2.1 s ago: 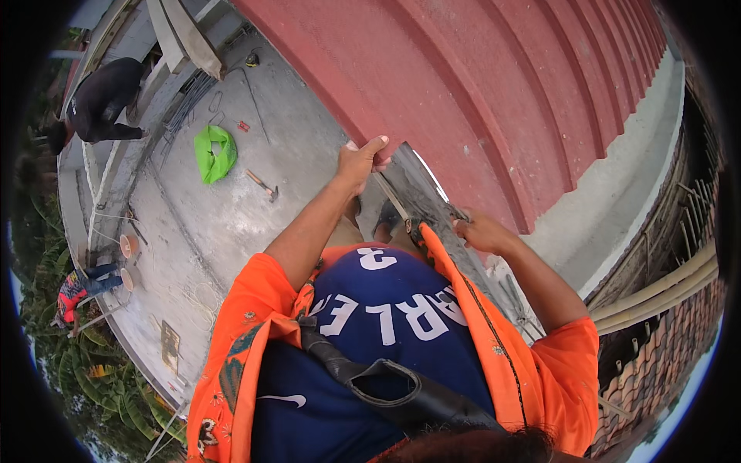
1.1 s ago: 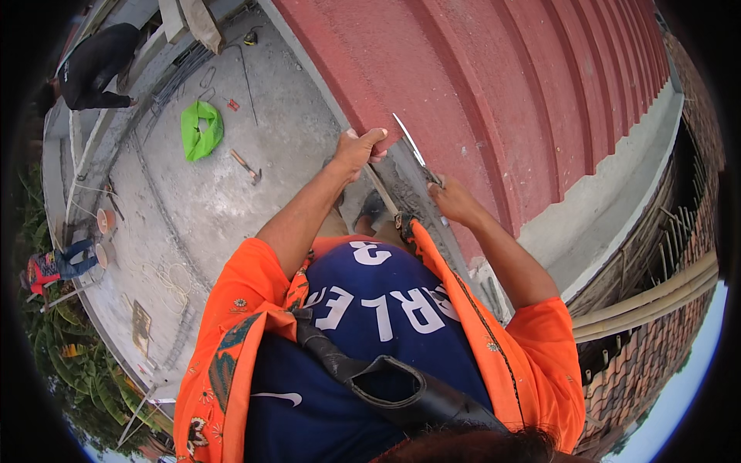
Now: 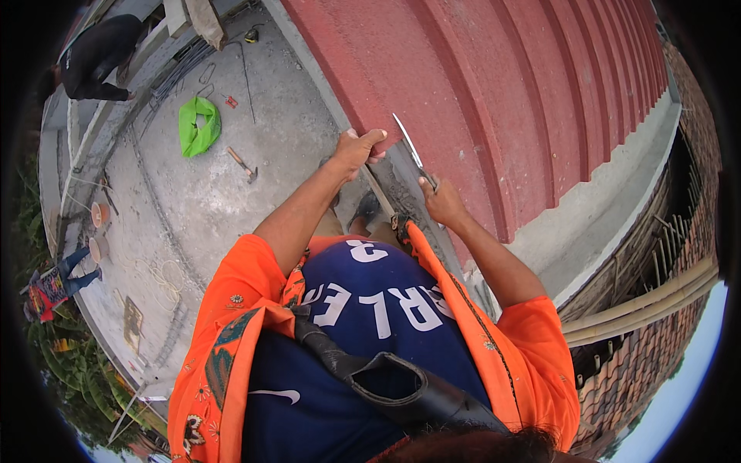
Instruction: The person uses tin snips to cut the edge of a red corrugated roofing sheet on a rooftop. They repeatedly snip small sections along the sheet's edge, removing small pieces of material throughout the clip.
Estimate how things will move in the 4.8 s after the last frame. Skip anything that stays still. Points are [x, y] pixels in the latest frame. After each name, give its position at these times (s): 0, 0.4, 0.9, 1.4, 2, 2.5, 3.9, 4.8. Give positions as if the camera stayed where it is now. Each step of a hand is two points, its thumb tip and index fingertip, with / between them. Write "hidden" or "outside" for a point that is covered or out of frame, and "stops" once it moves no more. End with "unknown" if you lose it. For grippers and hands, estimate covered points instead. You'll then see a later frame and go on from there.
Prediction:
metal tin snips: [418, 163] [416, 156] [415, 152] [413, 150] [413, 149] stops
left hand: [384, 131]/[377, 131] [384, 132]/[379, 134] [385, 132]/[382, 134] [385, 131]/[381, 134] [384, 132]/[382, 132] [385, 129]/[377, 126] [389, 136]/[392, 132] [392, 137]/[395, 133]
right hand: [420, 179]/[427, 187] [419, 170]/[426, 184] [419, 167]/[426, 180] [415, 166]/[423, 177] [417, 164]/[420, 178] [416, 165]/[419, 177] [412, 158]/[421, 169] [415, 158]/[424, 168]

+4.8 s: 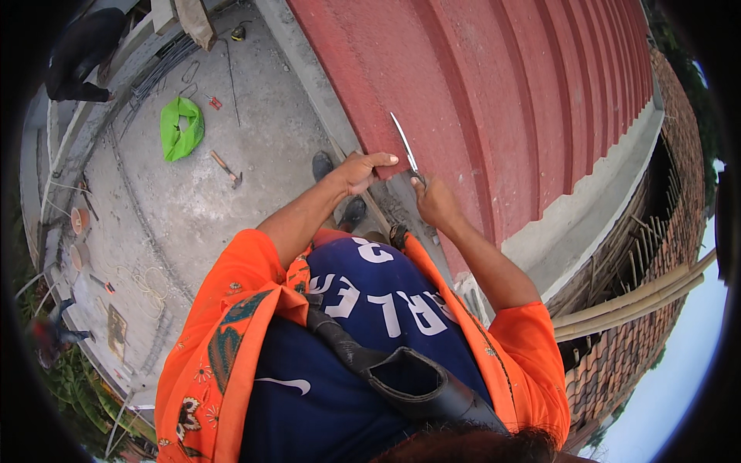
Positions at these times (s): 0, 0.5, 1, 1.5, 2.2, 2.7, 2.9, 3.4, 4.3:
metal tin snips: [412, 163] [411, 157] [411, 159] [411, 156] [411, 155] [411, 154] [409, 152] [408, 145] [406, 136]
left hand: [393, 158]/[395, 152] [395, 159]/[398, 151] [394, 159]/[398, 151] [395, 160]/[400, 151] [398, 161]/[404, 153] [397, 160]/[407, 150] [397, 161]/[406, 152] [395, 162]/[404, 157] [398, 164]/[412, 158]
right hand: [414, 179]/[422, 187] [412, 176]/[416, 183] [414, 180]/[419, 181] [415, 171]/[416, 180] [415, 182]/[418, 188] [407, 182]/[416, 188] [408, 181]/[414, 187] [406, 168]/[413, 179] [410, 156]/[418, 168]

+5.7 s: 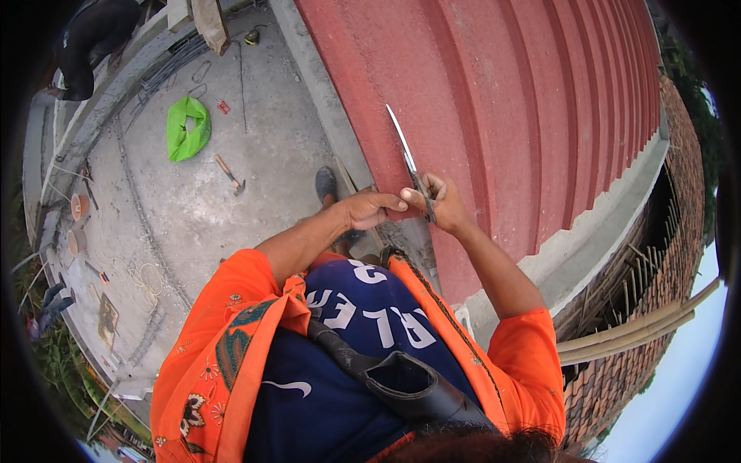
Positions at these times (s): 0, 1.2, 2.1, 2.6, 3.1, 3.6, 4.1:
metal tin snips: [412, 169] [406, 156] [408, 163] [408, 150] [406, 152] [405, 150] [403, 137]
left hand: [403, 205]/[416, 196] [384, 143]/[386, 132] [384, 150]/[393, 138] [385, 151]/[396, 139] [386, 151]/[396, 138] [386, 152]/[399, 141] [387, 155]/[400, 147]
right hand: [403, 189]/[420, 197] [403, 182]/[418, 191] [398, 193]/[426, 201] [405, 174]/[420, 188] [397, 181]/[422, 193] [392, 179]/[423, 188] [399, 161]/[418, 174]

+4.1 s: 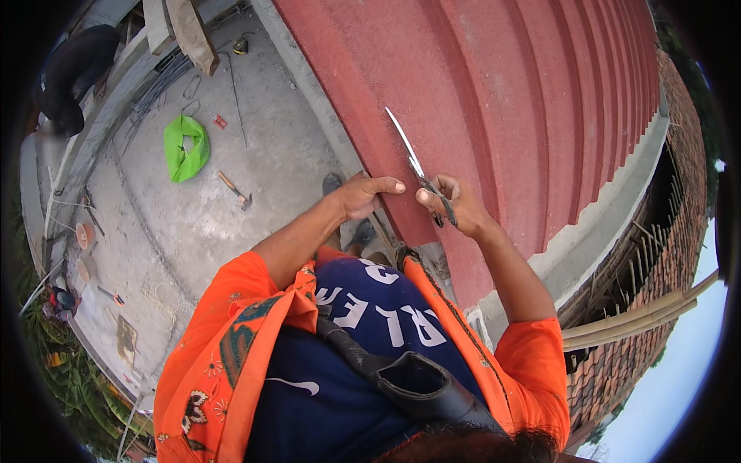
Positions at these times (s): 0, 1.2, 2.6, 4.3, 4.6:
metal tin snips: [417, 167] [414, 163] [411, 154] stops
left hand: [402, 185]/[412, 171] [401, 185]/[411, 171] [399, 185]/[408, 178] [385, 150]/[394, 135] [383, 143]/[394, 129]
right hand: [415, 194]/[433, 202] [406, 196]/[430, 197] [403, 187]/[431, 186] [418, 184]/[424, 197] [413, 178]/[421, 193]

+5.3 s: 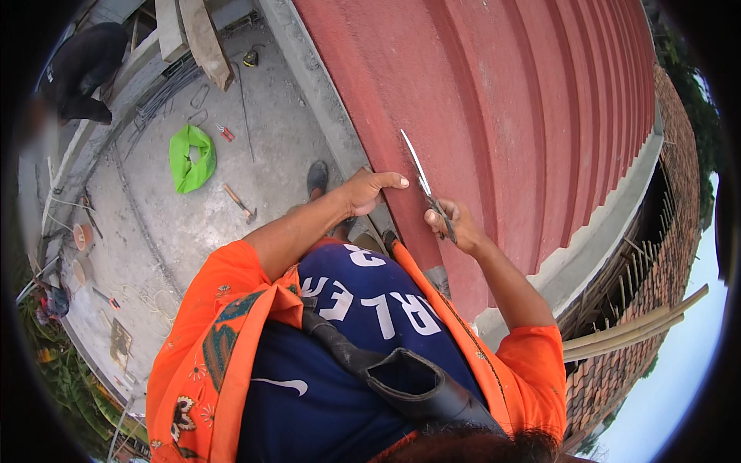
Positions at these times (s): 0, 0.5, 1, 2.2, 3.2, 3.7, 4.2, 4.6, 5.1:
metal tin snips: [426, 188] [427, 183] [428, 179] [422, 172] [332, 218] [309, 182] [329, 162] stops
left hand: [404, 181]/[410, 165] [408, 184]/[413, 168] [408, 186]/[415, 172] [406, 181]/[411, 167] [366, 120]/[370, 125] [367, 119]/[365, 122] [364, 120]/[354, 124] [363, 119]/[348, 124] [365, 117]/[356, 123]
right hand: [421, 213]/[433, 224] [426, 211]/[433, 220] [429, 205]/[436, 216] [422, 203]/[430, 211] [290, 247]/[306, 240] [268, 191]/[284, 192] [298, 165]/[295, 166] [305, 160]/[294, 174] [305, 155]/[292, 176]

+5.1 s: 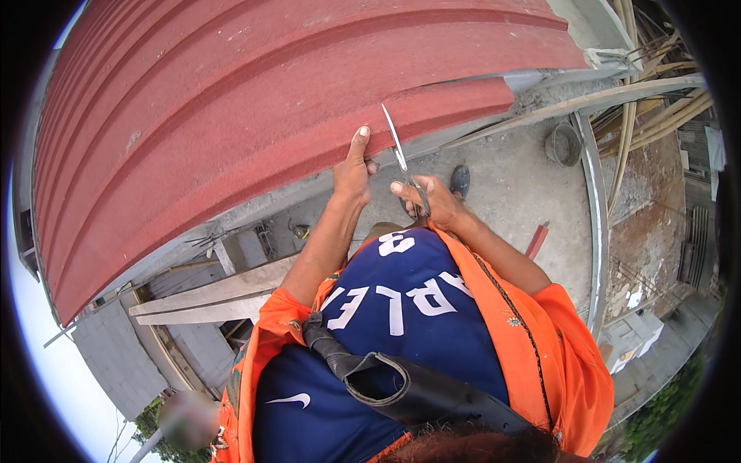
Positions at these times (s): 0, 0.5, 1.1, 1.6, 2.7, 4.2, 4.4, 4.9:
metal tin snips: [402, 161] [402, 157] [403, 149] [401, 147] [400, 143] [400, 127] [400, 132] [398, 134]
left hand: [363, 128]/[370, 137] [363, 128]/[368, 133] [364, 125]/[370, 131] [366, 125]/[370, 133] [364, 118]/[371, 125] [363, 111]/[372, 119] stops
right hand: [394, 187]/[412, 202] [395, 178]/[410, 198] [396, 164]/[412, 187] [393, 161]/[409, 181] [388, 165]/[398, 176] [385, 143]/[397, 163] [385, 150]/[398, 167] [384, 154]/[400, 170]

